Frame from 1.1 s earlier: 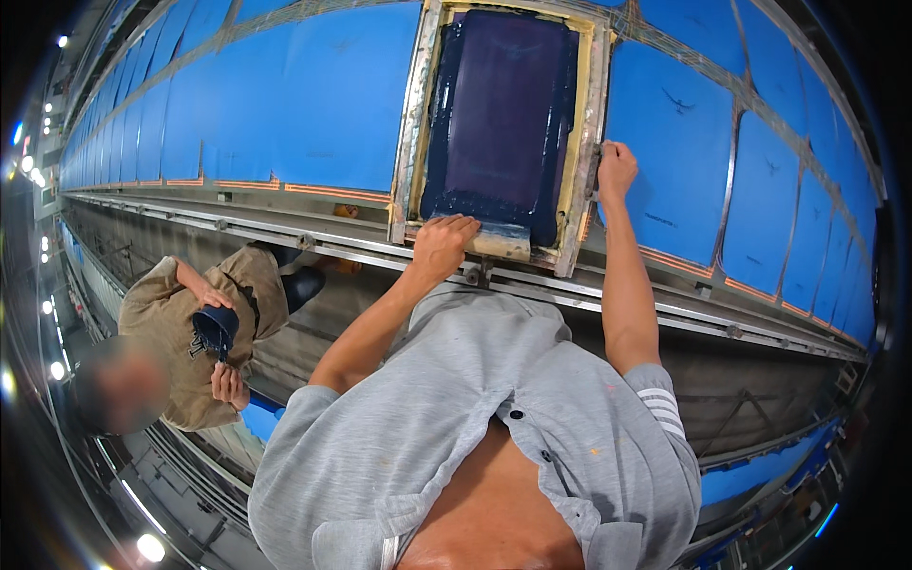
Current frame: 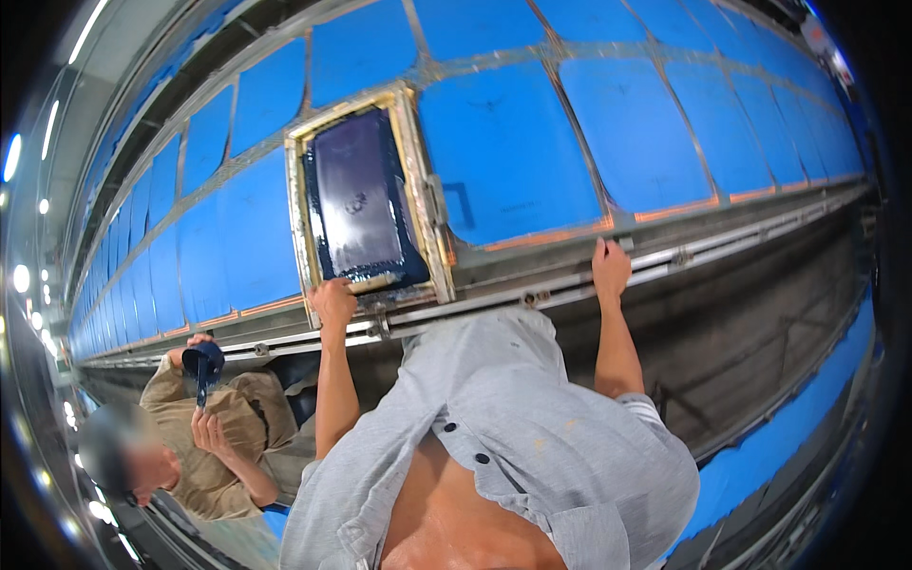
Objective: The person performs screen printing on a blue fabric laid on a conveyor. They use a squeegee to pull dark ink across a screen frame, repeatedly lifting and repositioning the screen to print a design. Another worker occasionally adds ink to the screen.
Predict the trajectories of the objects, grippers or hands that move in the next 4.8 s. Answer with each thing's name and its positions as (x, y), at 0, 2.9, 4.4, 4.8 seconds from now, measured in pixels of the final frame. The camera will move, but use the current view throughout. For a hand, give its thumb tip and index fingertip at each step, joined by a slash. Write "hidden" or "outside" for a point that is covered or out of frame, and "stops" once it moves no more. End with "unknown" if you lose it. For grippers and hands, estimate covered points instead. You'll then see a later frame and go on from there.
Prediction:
left hand: (343, 293)/(349, 284) (359, 201)/(358, 214) (314, 197)/(317, 188) (337, 237)/(336, 232)

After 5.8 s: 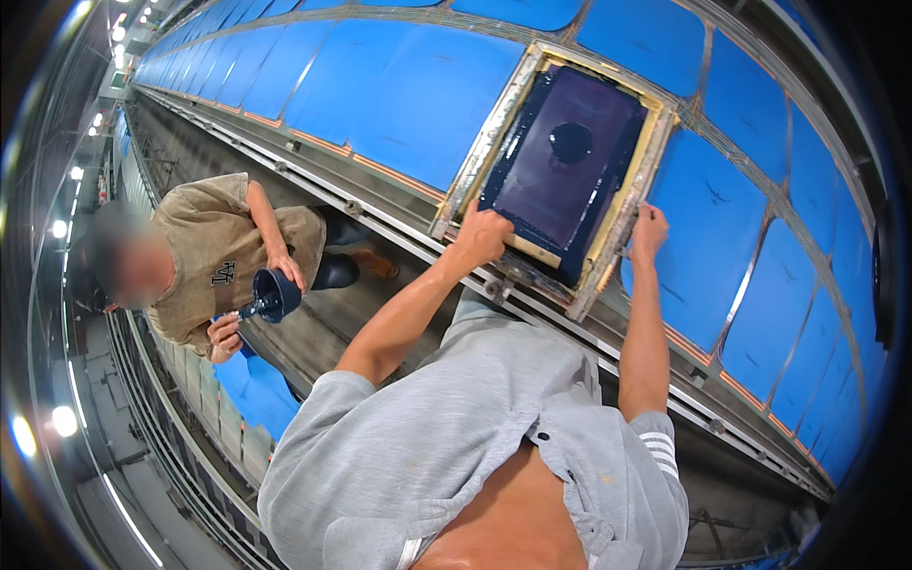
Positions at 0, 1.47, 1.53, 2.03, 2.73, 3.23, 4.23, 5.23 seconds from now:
screen printing frame with dark ink: (561, 167) (576, 144) (574, 143) (694, 245) (698, 263) (684, 261) (686, 254) (690, 256)
wooden-handled squeegee: (520, 245) (448, 211) (444, 207) (608, 302) (677, 312) (670, 306) (709, 214) (648, 330)
left hand: (493, 242)/(501, 240) (444, 219)/(460, 204) (439, 211)/(450, 194) (585, 295)/(601, 285) (660, 303)/(675, 299) (652, 295)/(666, 289) (695, 204)/(706, 202) (639, 317)/(648, 315)
right hand: (645, 203)/(642, 208) (620, 166)/(617, 173) (613, 151)/(611, 159) (736, 248)/(733, 247) (740, 295)/(735, 295) (730, 297)/(728, 297) (733, 299)/(733, 302) (665, 334)/(664, 328)

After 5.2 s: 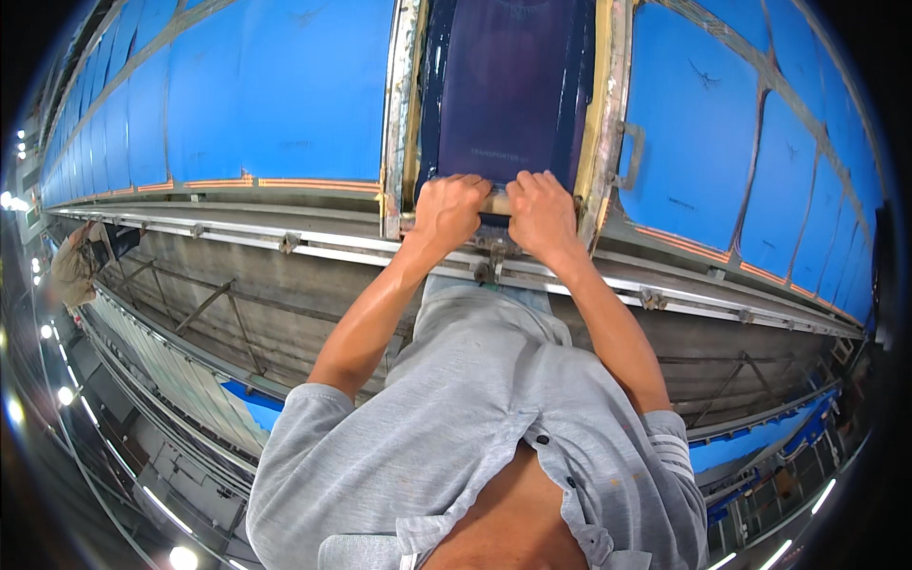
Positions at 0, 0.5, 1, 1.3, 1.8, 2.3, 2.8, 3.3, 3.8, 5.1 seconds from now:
screen printing frame with dark ink: (507, 93) (507, 93) (507, 93) (507, 93) (507, 82) (493, 75) (508, 72) (505, 80) (511, 84) (490, 52)
wooden-handled squeegee: (494, 204) (524, 19) (521, 22) (497, 198) (487, 203) (474, 196) (481, 179) (474, 185) (449, 200) (454, 231)
left hand: (472, 193)/(486, 186) (496, 13)/(505, 11) (492, 17)/(506, 14) (472, 192)/(481, 188) (458, 205)/(474, 192) (446, 195)/(466, 180) (445, 178)/(469, 164) (436, 183)/(461, 171) (424, 193)/(445, 182) (438, 222)/(444, 207)
right hand: (522, 199)/(519, 193) (555, 29)/(549, 25) (550, 28)/(544, 25) (519, 199)/(518, 189) (620, 114)/(619, 123) (609, 111)/(604, 116) (610, 112)/(608, 114) (611, 110)/(606, 113) (595, 114)/(590, 111) (586, 145)/(587, 137)

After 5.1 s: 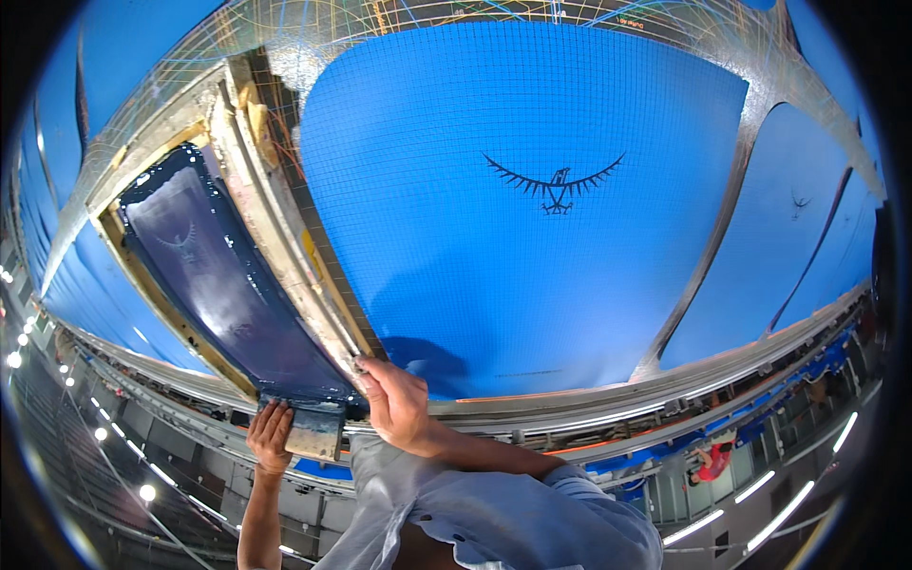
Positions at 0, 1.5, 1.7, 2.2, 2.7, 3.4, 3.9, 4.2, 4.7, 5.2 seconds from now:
screen printing frame with dark ink: (221, 271) (264, 295) (266, 290) (268, 290) (268, 290) (268, 290) (268, 290) (268, 290) (268, 290) (302, 224)
wooden-handled squeegee: (304, 429) (321, 412) (328, 397) (219, 258) (180, 170) (307, 378) (163, 148) (215, 245) (319, 393) (323, 398)
left hand: (289, 424)/(288, 411) (298, 412)/(299, 400) (308, 400)/(311, 387) (198, 264)/(203, 249) (161, 192)/(171, 175) (287, 380)/(289, 374) (143, 174)/(152, 155) (190, 258)/(200, 240) (306, 392)/(307, 385) (301, 395)/(304, 389)
right hand: (363, 373)/(363, 360) (401, 301)/(400, 287) (405, 292)/(402, 277) (405, 321)/(414, 297) (206, 174)/(209, 156) (329, 384)/(327, 376) (189, 153)/(191, 131) (238, 245)/(237, 235) (331, 407)/(326, 385) (419, 291)/(415, 289)

